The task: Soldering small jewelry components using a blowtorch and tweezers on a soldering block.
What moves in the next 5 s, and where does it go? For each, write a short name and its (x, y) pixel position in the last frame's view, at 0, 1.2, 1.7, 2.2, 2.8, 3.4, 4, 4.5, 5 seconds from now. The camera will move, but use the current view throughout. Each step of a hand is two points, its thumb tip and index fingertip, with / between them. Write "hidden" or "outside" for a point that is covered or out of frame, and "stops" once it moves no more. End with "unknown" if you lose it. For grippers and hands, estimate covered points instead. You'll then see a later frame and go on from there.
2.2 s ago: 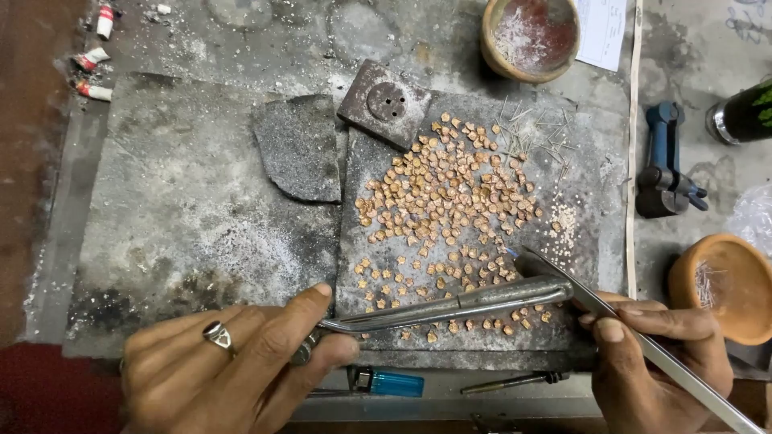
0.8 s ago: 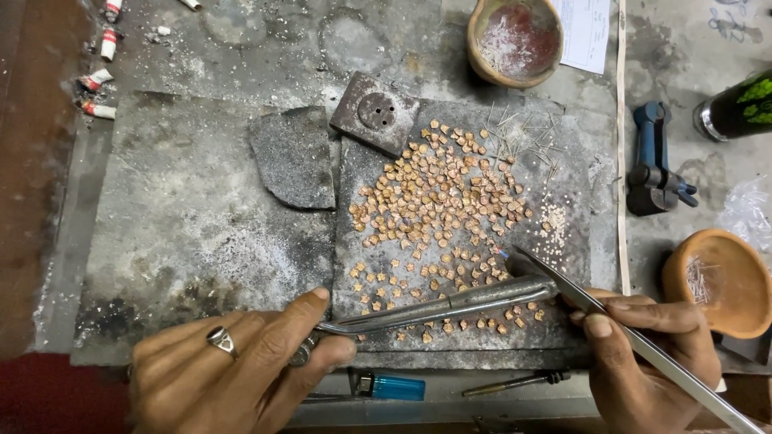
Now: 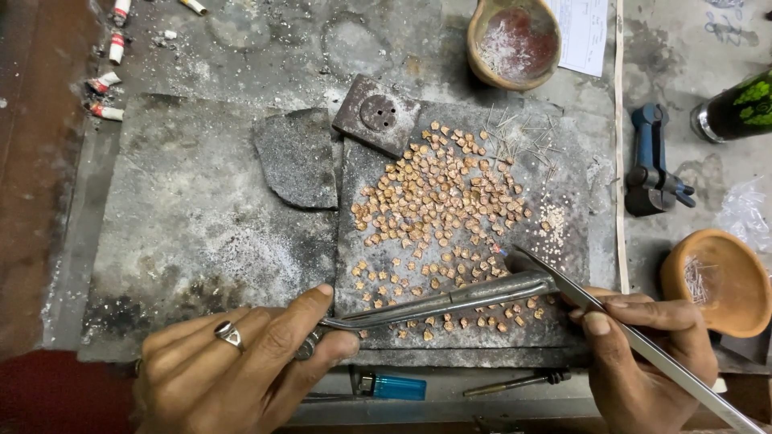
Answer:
metal blowtorch: (434, 305) (497, 295) (390, 297) (355, 281) (351, 271) (342, 257) (300, 282) (326, 262) (327, 266)
long steel tweezers: (635, 339) (677, 343) (673, 351) outside outside outside outside outside outside
left hand: (353, 335)/(327, 292) (393, 335)/(375, 287) (273, 370)/(241, 309) (237, 351)/(216, 293) (224, 379)/(196, 307) (212, 399)/(187, 316) (178, 424)/(151, 331) (187, 387)/(158, 313) (196, 372)/(162, 303)
right hand: (598, 316)/(618, 316) (665, 319)/(682, 330) (615, 310)/(632, 309) outside outside outside outside (750, 312)/(752, 278) (711, 258)/(706, 229)

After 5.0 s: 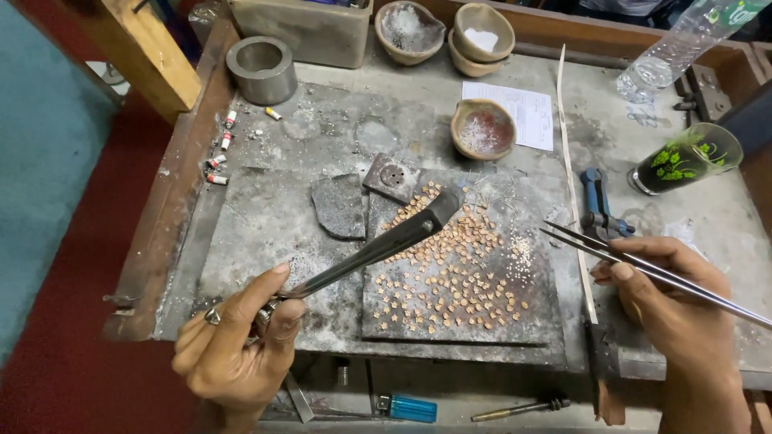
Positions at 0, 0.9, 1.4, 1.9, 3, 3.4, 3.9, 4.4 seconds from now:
metal blowtorch: (368, 256) (348, 225) (359, 245) (391, 263) (398, 274) stops
long steel tweezers: (657, 274) outside hidden hidden (617, 331) (618, 317) (650, 335) (610, 324)
left hand: (298, 309)/(279, 275) (300, 275)/(283, 249) (293, 308)/(275, 274) (323, 313)/(304, 278) (329, 304)/(309, 274) (328, 309)/(308, 273) (324, 313)/(302, 276) (326, 310)/(305, 278)
right hand: (617, 264)/(614, 246) outside unknown

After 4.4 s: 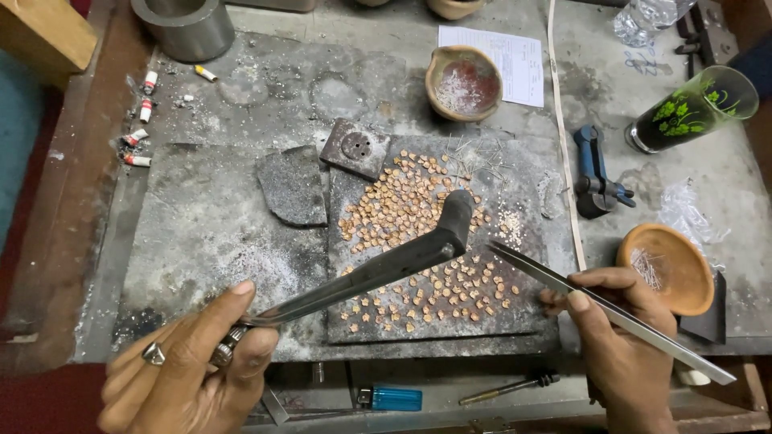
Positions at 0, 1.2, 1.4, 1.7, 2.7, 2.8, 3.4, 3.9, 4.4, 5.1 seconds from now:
metal blowtorch: (359, 281) (363, 283) (360, 284) (358, 282) (374, 285) (367, 288) (378, 301) (387, 308) (392, 301) (409, 303)
long steel tweezers: (609, 311) (616, 328) (615, 327) (614, 325) (610, 283) (610, 284) (641, 216) (624, 174) (636, 209) (617, 320)
left hand: (267, 330)/(237, 291) (262, 333)/(233, 294) (264, 330)/(233, 293) (264, 333)/(233, 292) (277, 331)/(244, 290) (276, 331)/(244, 290) (271, 333)/(247, 290) (285, 331)/(251, 291) (297, 332)/(274, 291) (336, 326)/(315, 290)
right hand: (572, 291)/(571, 280) (602, 329)/(596, 320) (600, 326)/(596, 317) (597, 324)/(594, 317) (583, 270)/(585, 265) (586, 270)/(588, 265) (606, 199)/(615, 199) (594, 181)/(596, 163) (618, 225)/(618, 212) (581, 305)/(591, 302)

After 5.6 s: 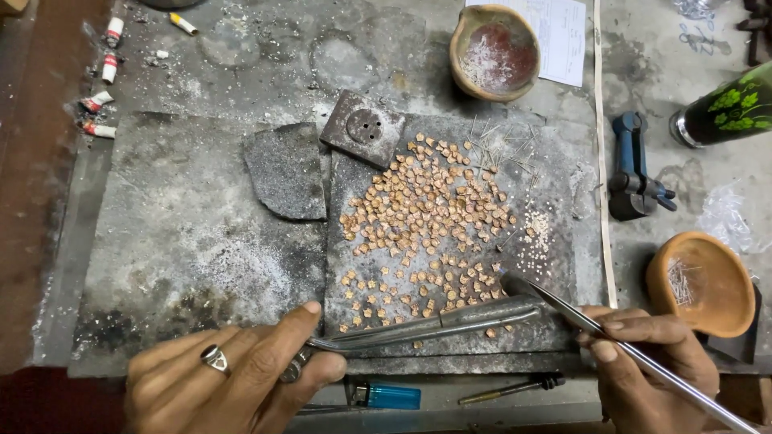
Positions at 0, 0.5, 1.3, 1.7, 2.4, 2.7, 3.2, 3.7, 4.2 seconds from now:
long steel tweezers: (639, 357) (631, 351) (623, 365) (625, 365) (637, 353) (636, 353) (645, 362) (623, 427) (625, 423)
left hand: (342, 353)/(315, 310) (346, 351)/(318, 308) (350, 357)/(322, 310) (350, 355)/(323, 311) (315, 368)/(288, 310) (319, 371)/(291, 313) (314, 370)/(289, 312) (283, 375)/(252, 321) (289, 380)/(258, 323)
right hand: (599, 342)/(614, 338) (602, 340)/(618, 339) (593, 363)/(607, 350) (601, 362)/(611, 347) (619, 347)/(629, 341) (614, 348)/(623, 342) (632, 366)/(636, 357) (728, 413)/(690, 404) (626, 424)/(634, 411)

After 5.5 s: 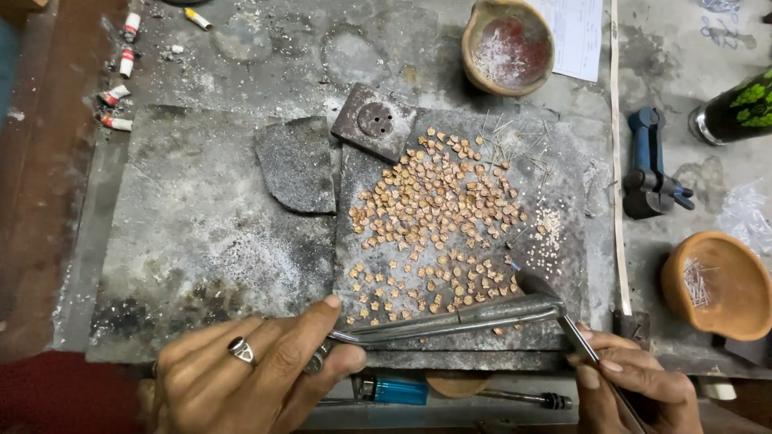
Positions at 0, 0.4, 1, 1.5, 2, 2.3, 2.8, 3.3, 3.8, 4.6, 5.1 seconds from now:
metal blowtorch: (446, 323) (455, 331) (453, 329) (454, 329) (454, 329) (457, 333) (419, 314) (424, 311) (413, 310) (403, 309) (411, 320)
long steel tweezers: (597, 364) (597, 368) (593, 367) (594, 367) (596, 366) (596, 365) (600, 363) (589, 428) (674, 328) (703, 266) (672, 422)
left hand: (365, 349)/(338, 305) (371, 355)/(344, 310) (372, 353)/(346, 307) (373, 353)/(346, 306) (374, 351)/(347, 304) (372, 353)/(344, 304) (296, 354)/(267, 297) (301, 352)/(270, 300) (293, 358)/(262, 301) (288, 361)/(260, 309) (299, 368)/(272, 313)
right hand: (587, 369)/(611, 374) (586, 368)/(607, 373) (584, 368)/(607, 372) (586, 370)/(608, 370) (586, 369)/(610, 370) (586, 370)/(610, 370) (590, 371)/(614, 369) outside (623, 293)/(631, 296) (631, 252)/(654, 260) (612, 415)/(628, 409)

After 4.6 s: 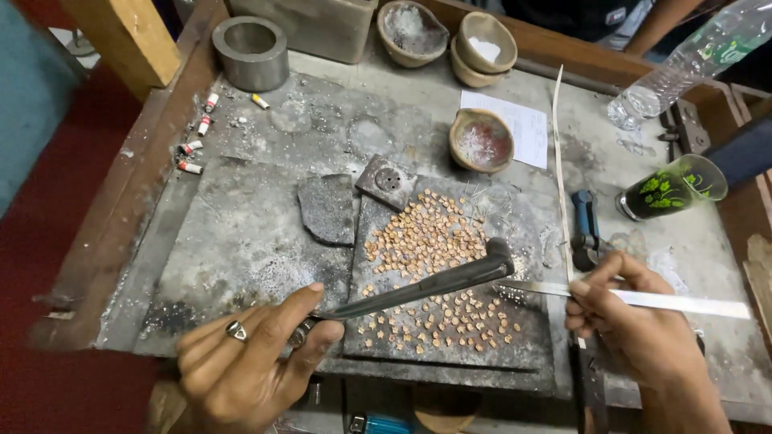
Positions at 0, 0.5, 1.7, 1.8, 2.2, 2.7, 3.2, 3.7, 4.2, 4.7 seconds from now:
metal blowtorch: (416, 292) (421, 303) (427, 320) stops
long steel tweezers: (627, 298) (619, 426) (583, 399) (583, 399) (579, 401) stops
left hand: (335, 325)/(316, 288) (341, 331)/(324, 293) (333, 343)/(312, 300) stops
right hand: (577, 288)/(594, 295) (574, 424)/(586, 419) (566, 414)/(571, 390) (567, 414)/(570, 388) (563, 415)/(567, 391) stops

